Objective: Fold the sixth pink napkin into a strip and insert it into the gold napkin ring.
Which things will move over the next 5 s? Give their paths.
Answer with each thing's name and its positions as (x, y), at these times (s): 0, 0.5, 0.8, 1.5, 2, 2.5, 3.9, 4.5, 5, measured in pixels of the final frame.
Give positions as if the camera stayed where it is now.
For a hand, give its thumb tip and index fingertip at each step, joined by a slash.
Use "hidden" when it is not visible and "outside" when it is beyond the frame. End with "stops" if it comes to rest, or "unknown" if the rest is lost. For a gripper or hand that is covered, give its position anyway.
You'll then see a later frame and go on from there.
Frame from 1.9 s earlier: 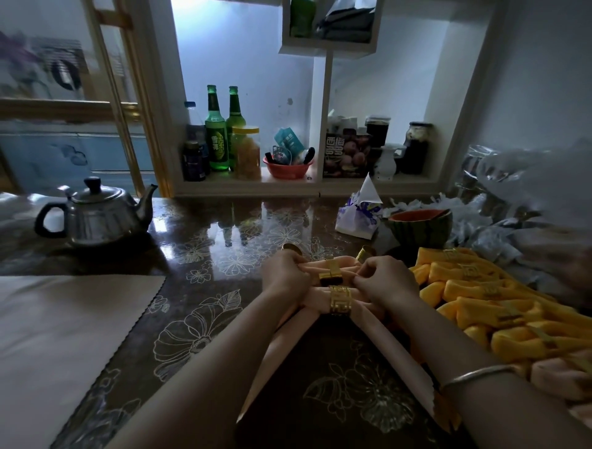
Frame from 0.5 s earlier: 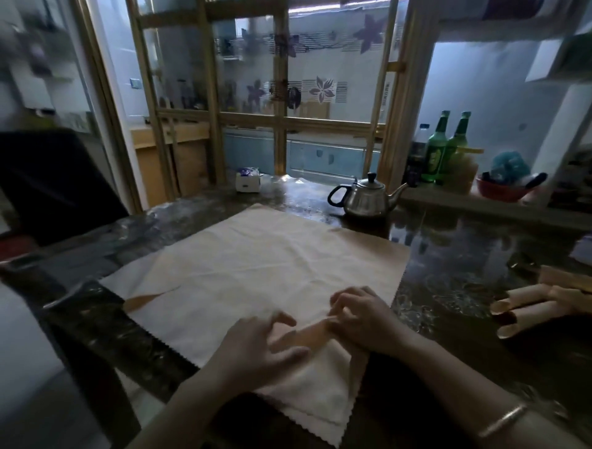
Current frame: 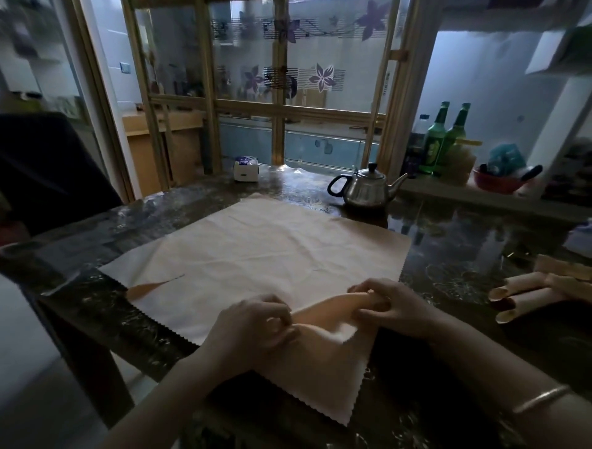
pink cloth napkin: (276, 287) (284, 289) (333, 316) (323, 319) (321, 317) (316, 295) (406, 360) (430, 376) (436, 382)
left hand: (301, 329)/(292, 319) (272, 272)/(269, 282) (307, 297)/(303, 303) (200, 288)/(199, 289) (283, 288)/(264, 281) (287, 232)/(282, 230) (363, 283)/(361, 283) (435, 323)/(426, 296) (445, 346)/(426, 302)
right hand: (358, 312)/(350, 298) (384, 289)/(382, 293) (427, 338)/(422, 343) (344, 284)/(343, 283) (340, 255)/(342, 260) (332, 222)/(338, 227) (513, 343)/(523, 353) (502, 348)/(515, 318) (494, 352)/(515, 324)

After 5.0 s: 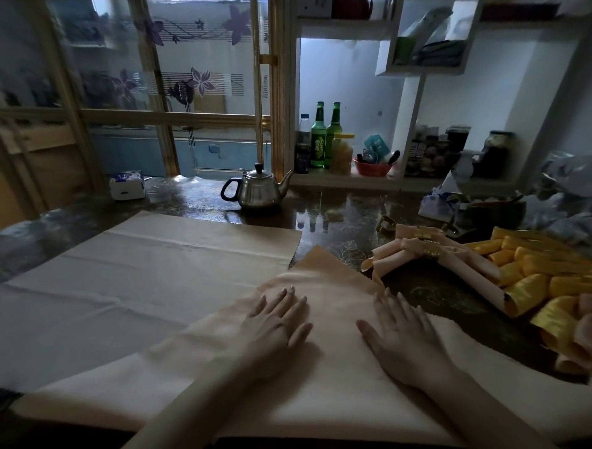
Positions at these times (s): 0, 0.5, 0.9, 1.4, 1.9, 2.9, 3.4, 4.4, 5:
pink cloth napkin: (328, 356) (317, 355) (313, 357) (318, 341) (322, 324) (321, 338) (319, 338) (321, 341) (321, 350)
left hand: (307, 325)/(306, 287) (275, 320)/(284, 284) (257, 296)/(271, 292) (297, 258)/(300, 258) (307, 260)/(308, 258) (304, 274)/(307, 276) (308, 272)/(307, 264) (315, 272)/(315, 268) (306, 282)/(317, 280)
right hand: (360, 316)/(377, 287) (360, 316)/(376, 289) (365, 306)/(374, 282) (333, 260)/(334, 259) (329, 266)/(330, 267) (336, 275)/(332, 278) (321, 270)/(331, 272) (322, 271)/(318, 269) (332, 283)/(325, 282)

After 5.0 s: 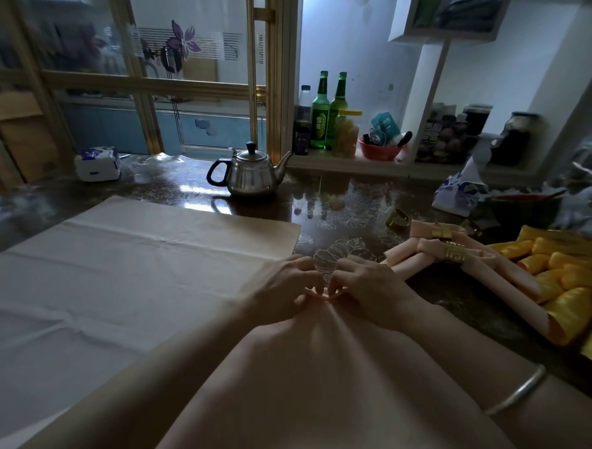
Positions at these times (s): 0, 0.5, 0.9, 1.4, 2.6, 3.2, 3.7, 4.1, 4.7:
pink cloth napkin: (324, 380) (323, 386) (324, 393) (325, 395) (323, 407) (321, 412) (321, 418) (318, 417) (325, 424)
left hand: (307, 294)/(321, 291) (311, 290)/(318, 285) (308, 292)/(317, 287) (309, 292)/(306, 290) (303, 317)/(307, 307) (300, 325)/(295, 312) (303, 337)/(308, 323) (299, 349)/(295, 328) (304, 371)/(296, 362)
right hand: (338, 294)/(329, 293) (332, 291)/(334, 286) (335, 290)/(333, 289) (335, 302)/(339, 300) (339, 318)/(336, 313) (339, 331)/(344, 330) (342, 341)/(342, 333) (341, 352)/(342, 344) (342, 364)/(345, 360)

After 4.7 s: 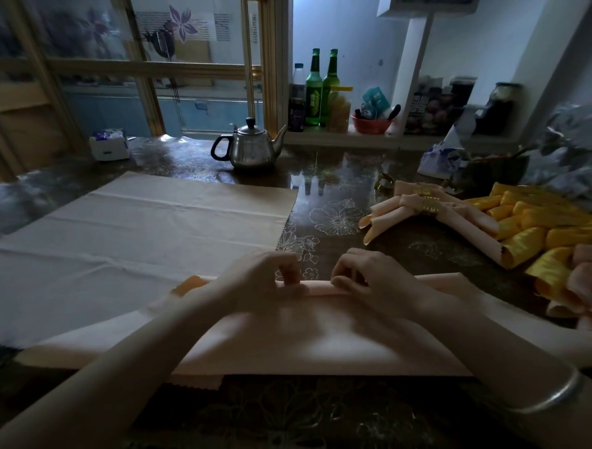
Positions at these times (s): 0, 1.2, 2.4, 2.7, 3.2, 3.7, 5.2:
pink cloth napkin: (319, 324) (314, 323) (310, 310) (311, 313) (308, 310) (308, 313) (305, 328)
left hand: (302, 288)/(295, 281) (294, 296)/(293, 286) (283, 294)/(293, 281) (283, 297)/(285, 293) (284, 302)/(288, 290) (276, 302)/(281, 294) (244, 323)/(249, 312)
right hand: (332, 283)/(335, 281) (334, 296)/(328, 289) (340, 301)/(337, 292) (337, 304)/(337, 297) (336, 308)/(337, 299) (338, 313)/(331, 299) (368, 341)/(363, 323)

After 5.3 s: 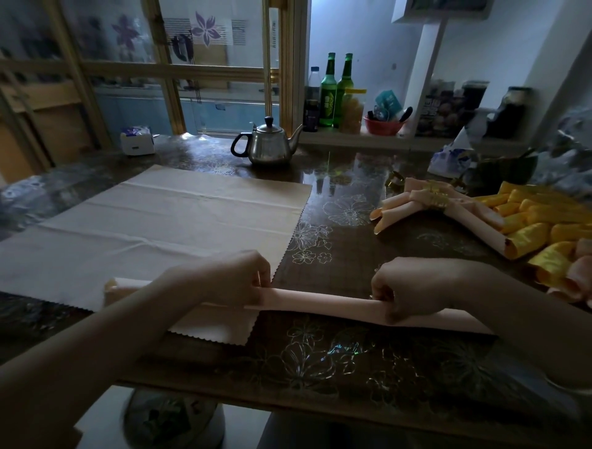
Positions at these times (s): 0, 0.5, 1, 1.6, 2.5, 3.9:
pink cloth napkin: (320, 304) (321, 261) (320, 202) (339, 236) (339, 215) (342, 256)
left hand: (264, 293)/(269, 285) (257, 276)/(259, 274) (311, 168)/(313, 176) (330, 224)/(333, 220) (335, 196)/(335, 200) (331, 240)/(322, 223)
right hand: (383, 318)/(375, 304) (377, 272)/(373, 274) (364, 167)/(357, 170) (360, 220)/(356, 222) (357, 207)/(346, 210) (347, 279)/(352, 248)

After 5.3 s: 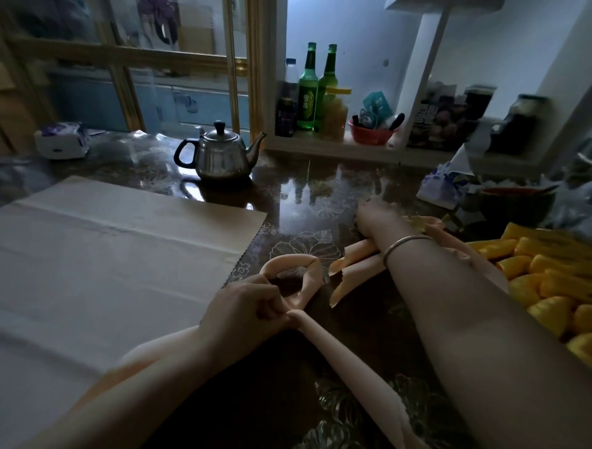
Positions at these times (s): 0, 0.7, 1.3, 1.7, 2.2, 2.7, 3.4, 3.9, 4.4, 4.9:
pink cloth napkin: (294, 313) (301, 327) (314, 321) (320, 328) (312, 331) (283, 317) (287, 307) (284, 310) (289, 314) (298, 310)
gold napkin ring: hidden (394, 311) (536, 425) (458, 417) (367, 366) (300, 344) (297, 320) (294, 329) (305, 326) (312, 321)
left hand: (296, 322)/(282, 317) (288, 348)/(288, 337) (329, 331)/(319, 314) (340, 337)/(330, 310) (331, 344)/(310, 306) (273, 315)/(284, 293) (284, 308)/(304, 267) (291, 323)/(282, 294) (285, 310)/(276, 285) (293, 310)/(298, 275)
right hand: (363, 221)/(365, 207) (372, 269)/(370, 279) (508, 361)/(496, 355) (432, 388)/(445, 344) (360, 367)/(373, 333) (303, 345)/(304, 290) (280, 329)/(302, 284) (282, 339)/(293, 289) (287, 339)/(309, 297) (295, 331)/(326, 300)

